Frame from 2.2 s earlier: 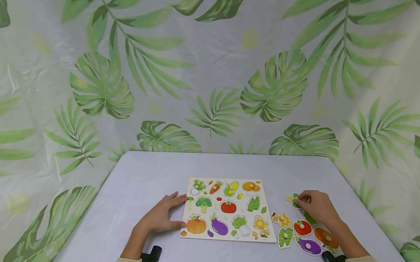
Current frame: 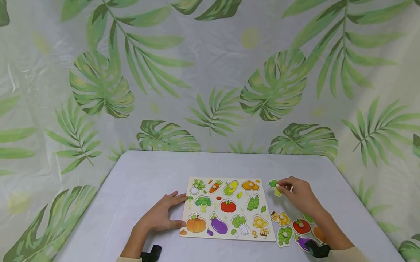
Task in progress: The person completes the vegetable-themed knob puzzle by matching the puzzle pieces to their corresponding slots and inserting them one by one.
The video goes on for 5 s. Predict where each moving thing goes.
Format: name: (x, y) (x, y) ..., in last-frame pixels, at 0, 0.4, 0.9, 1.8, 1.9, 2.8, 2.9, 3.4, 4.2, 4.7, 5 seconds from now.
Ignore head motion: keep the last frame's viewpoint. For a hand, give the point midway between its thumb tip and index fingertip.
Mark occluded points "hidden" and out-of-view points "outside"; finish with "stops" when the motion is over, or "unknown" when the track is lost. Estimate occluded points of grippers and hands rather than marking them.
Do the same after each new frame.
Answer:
green broccoli puzzle piece: (276, 186) (265, 186) (250, 188) (226, 194) (223, 195) (203, 201) stops
right hand: (279, 186) (268, 185) (253, 187) (228, 192) (225, 193) (205, 201) (205, 201) (204, 201) (213, 195) (223, 193) (232, 193)

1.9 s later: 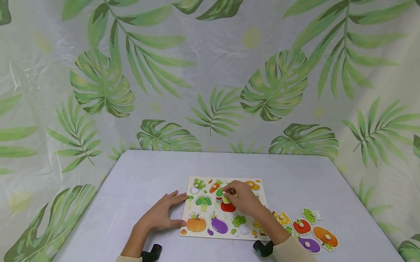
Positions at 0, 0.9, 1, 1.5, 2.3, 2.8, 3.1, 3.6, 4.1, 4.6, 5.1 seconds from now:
green broccoli puzzle piece: (224, 194) (203, 201) stops
right hand: (225, 193) (206, 200) (205, 201) (204, 200) (213, 194) (223, 193) (232, 192) (253, 193) (281, 200) (297, 213) (300, 222)

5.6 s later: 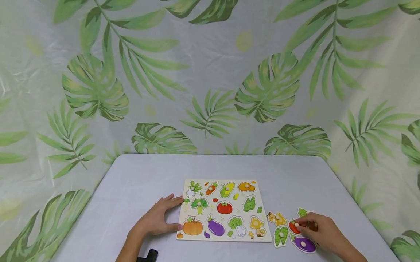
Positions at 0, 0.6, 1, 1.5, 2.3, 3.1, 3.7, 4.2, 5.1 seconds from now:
red tomato puzzle piece: (296, 226) (296, 220) (292, 215) (284, 212) (266, 207) (244, 204) (233, 204) (225, 206) (223, 208)
right hand: (297, 225) (298, 219) (293, 214) (286, 211) (268, 205) (247, 202) (236, 203) (229, 204) (226, 206)

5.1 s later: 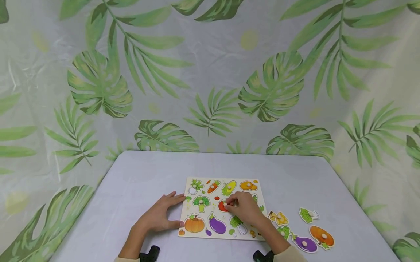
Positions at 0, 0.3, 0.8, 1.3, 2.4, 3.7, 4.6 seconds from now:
right hand: (227, 205) (227, 204) (229, 202) (234, 201) (264, 195) (282, 228) (282, 232)

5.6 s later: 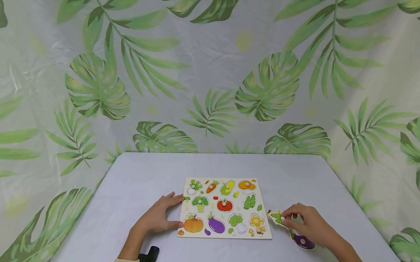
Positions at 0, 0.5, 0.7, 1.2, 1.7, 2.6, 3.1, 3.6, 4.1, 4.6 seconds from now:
green pea pod puzzle piece: (278, 218) (274, 205) (270, 203) (261, 199) (253, 199) (249, 201) stops
right hand: (283, 217) (276, 206) (272, 202) (263, 198) (257, 197) (252, 201) (251, 202) (252, 202) (254, 202) (266, 202)

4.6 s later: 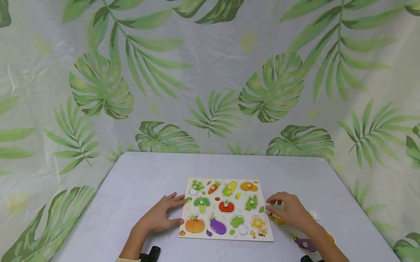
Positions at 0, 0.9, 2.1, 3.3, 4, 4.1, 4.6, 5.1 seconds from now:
orange pumpkin puzzle piece: (327, 238) (327, 238) (322, 237) (318, 228) (302, 218) (300, 218) (279, 213) (261, 210)
right hand: (268, 204) (299, 214) (323, 234) (320, 227) (303, 217) (300, 216) (280, 211) (262, 208)

